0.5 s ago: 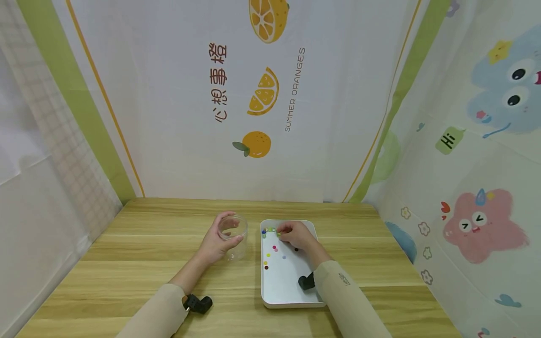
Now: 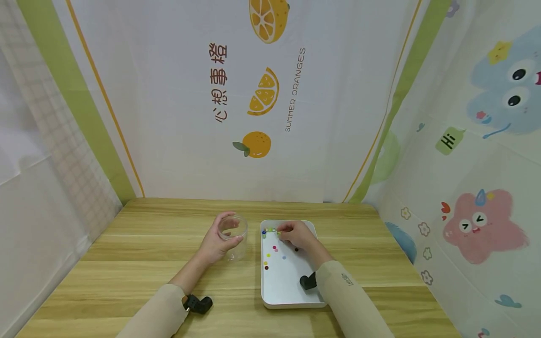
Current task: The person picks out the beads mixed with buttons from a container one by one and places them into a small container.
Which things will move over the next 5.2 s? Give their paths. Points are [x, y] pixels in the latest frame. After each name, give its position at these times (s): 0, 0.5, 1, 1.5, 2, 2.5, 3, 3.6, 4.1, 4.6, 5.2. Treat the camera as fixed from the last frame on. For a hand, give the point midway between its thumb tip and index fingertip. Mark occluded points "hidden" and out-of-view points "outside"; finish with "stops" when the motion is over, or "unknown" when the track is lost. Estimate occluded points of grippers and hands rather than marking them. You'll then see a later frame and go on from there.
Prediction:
yellow-green translucent bead: [280, 233] [281, 228] [280, 224] [281, 221] [283, 217] [281, 214] [277, 213] [272, 211] [265, 209] [258, 207] [251, 206]
right hand: [275, 235] [275, 230] [275, 226] [275, 223] [277, 218] [275, 216] [272, 214] [266, 213] [260, 211] [253, 209] [245, 208]

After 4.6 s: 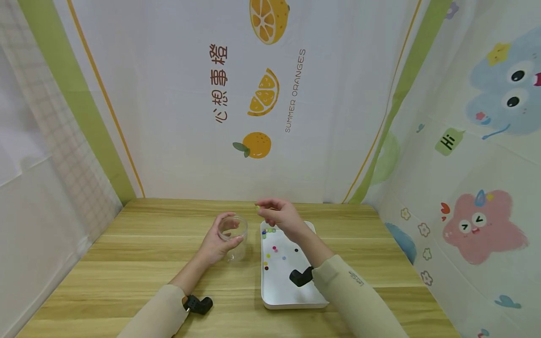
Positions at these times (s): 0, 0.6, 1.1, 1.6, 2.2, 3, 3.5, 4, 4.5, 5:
yellow-green translucent bead: [258, 207] [251, 206] [243, 210] [239, 214] [236, 232] [231, 258] stops
right hand: [253, 210] [245, 208] [239, 212] [233, 216] [230, 214] [245, 212] [263, 213] [276, 213] [278, 217] [273, 225]

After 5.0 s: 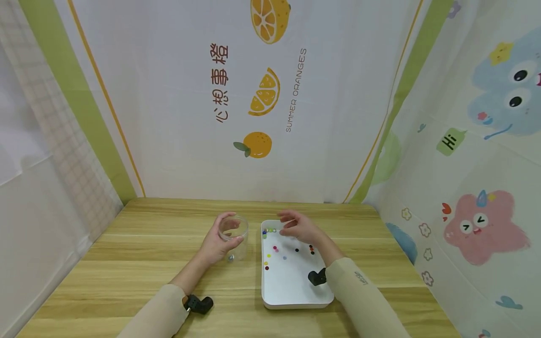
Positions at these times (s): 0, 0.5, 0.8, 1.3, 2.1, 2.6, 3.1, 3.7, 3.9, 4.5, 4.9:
right hand: [274, 224] [272, 229] [274, 231] [272, 232] [270, 234] [272, 234] [274, 236] [274, 237] [274, 237] [273, 236] [275, 229]

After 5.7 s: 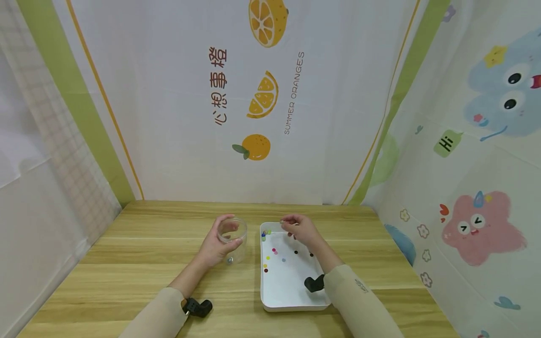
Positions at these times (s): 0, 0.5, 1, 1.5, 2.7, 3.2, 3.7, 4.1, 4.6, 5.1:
pale green translucent bead: [281, 222] [281, 219] [279, 215] [276, 212] [262, 209] [255, 209] [247, 212] [241, 215] [237, 217] hidden
right hand: [277, 224] [275, 221] [274, 217] [271, 214] [257, 212] [250, 211] [242, 214] [235, 217] stops

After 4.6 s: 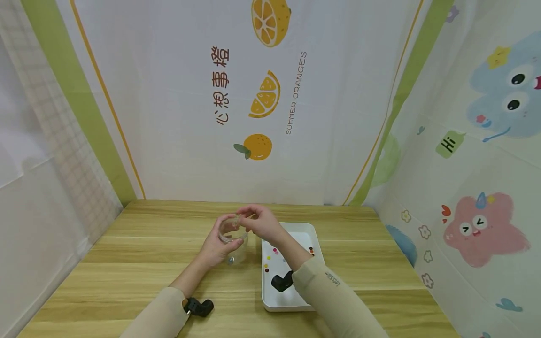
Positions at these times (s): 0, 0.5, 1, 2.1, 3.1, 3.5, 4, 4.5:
right hand: [232, 218] [234, 215] [241, 215] [267, 216] [274, 221] [271, 226] [267, 234] [269, 234]

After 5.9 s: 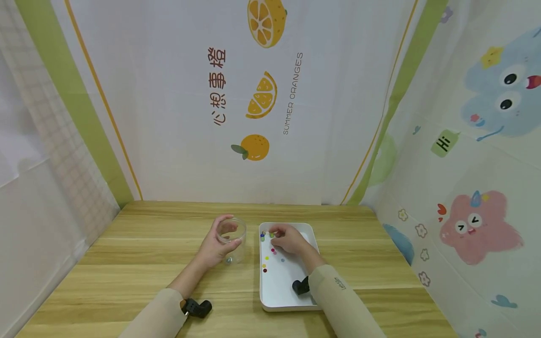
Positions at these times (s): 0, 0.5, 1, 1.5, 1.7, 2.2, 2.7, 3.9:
yellow-green translucent bead: [271, 235] [272, 236] [271, 237] [271, 237] [271, 237] [271, 234] [271, 228] [271, 219]
right hand: [266, 238] [266, 241] [266, 241] [267, 242] [267, 241] [266, 237] [266, 230] [266, 221]

